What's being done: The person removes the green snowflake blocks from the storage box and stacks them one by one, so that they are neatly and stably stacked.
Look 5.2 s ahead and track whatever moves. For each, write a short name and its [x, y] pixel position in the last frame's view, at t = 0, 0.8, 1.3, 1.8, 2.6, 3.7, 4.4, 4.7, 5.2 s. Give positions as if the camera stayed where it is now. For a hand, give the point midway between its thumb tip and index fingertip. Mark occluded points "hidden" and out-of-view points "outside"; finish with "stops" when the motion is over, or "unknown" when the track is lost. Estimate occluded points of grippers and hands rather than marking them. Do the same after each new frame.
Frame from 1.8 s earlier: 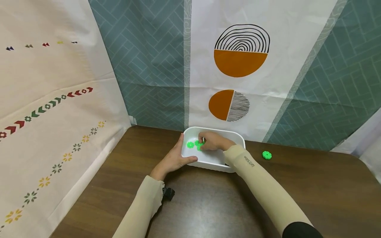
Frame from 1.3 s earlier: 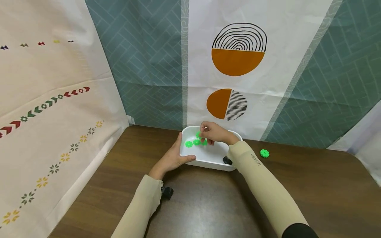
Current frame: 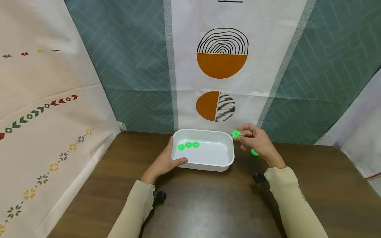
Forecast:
green snowflake block: [236, 134] [254, 141] [256, 149] stops
right hand: [236, 134] [253, 142] [256, 149] [256, 150] [256, 150] stops

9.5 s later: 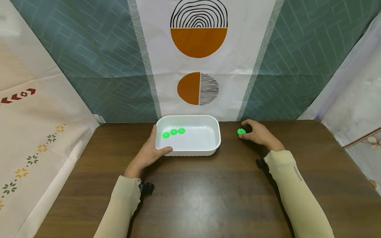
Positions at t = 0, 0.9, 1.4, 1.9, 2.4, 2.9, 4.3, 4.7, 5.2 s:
green snowflake block: [182, 131] [182, 131] [182, 131] [182, 131] [182, 131] [182, 133] [222, 106] [240, 119] [244, 130]
right hand: [239, 129] [210, 109] [188, 109] [178, 118] [178, 132] [179, 135] [220, 105] [239, 118] [245, 129]

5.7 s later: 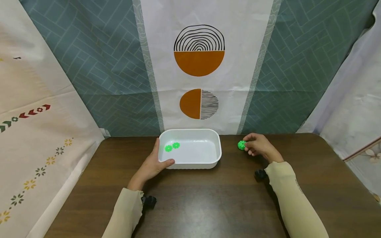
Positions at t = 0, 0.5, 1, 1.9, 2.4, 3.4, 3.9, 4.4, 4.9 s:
green snowflake block: [176, 145] [176, 145] [176, 145] [176, 145] [176, 145] [176, 145] [176, 146] [179, 138] [190, 128]
right hand: [243, 142] [242, 143] [243, 142] [222, 129] [196, 128] [174, 143] [175, 147] [178, 140] [188, 130]

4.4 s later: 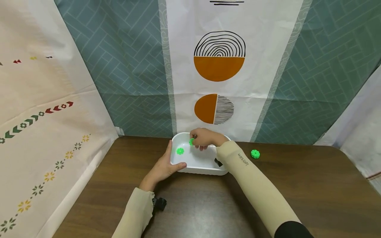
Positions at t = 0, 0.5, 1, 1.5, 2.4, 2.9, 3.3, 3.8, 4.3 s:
green snowflake block: [192, 141] [204, 133] [219, 137] [245, 141] [258, 150] stops
right hand: [191, 144] [202, 134] [216, 136] [242, 140] [258, 148] stops

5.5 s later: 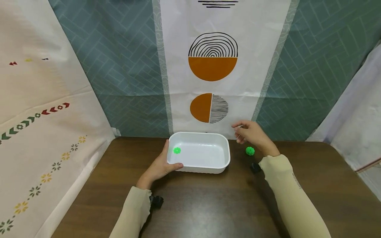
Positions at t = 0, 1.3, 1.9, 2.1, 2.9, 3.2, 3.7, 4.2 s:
green snowflake block: [177, 151] [177, 151] [177, 151] [177, 150] [186, 134] [194, 128] [214, 128] [237, 133]
right hand: [232, 128] [186, 134] [177, 149] [177, 151] [186, 135] [193, 126] [211, 127] [237, 134]

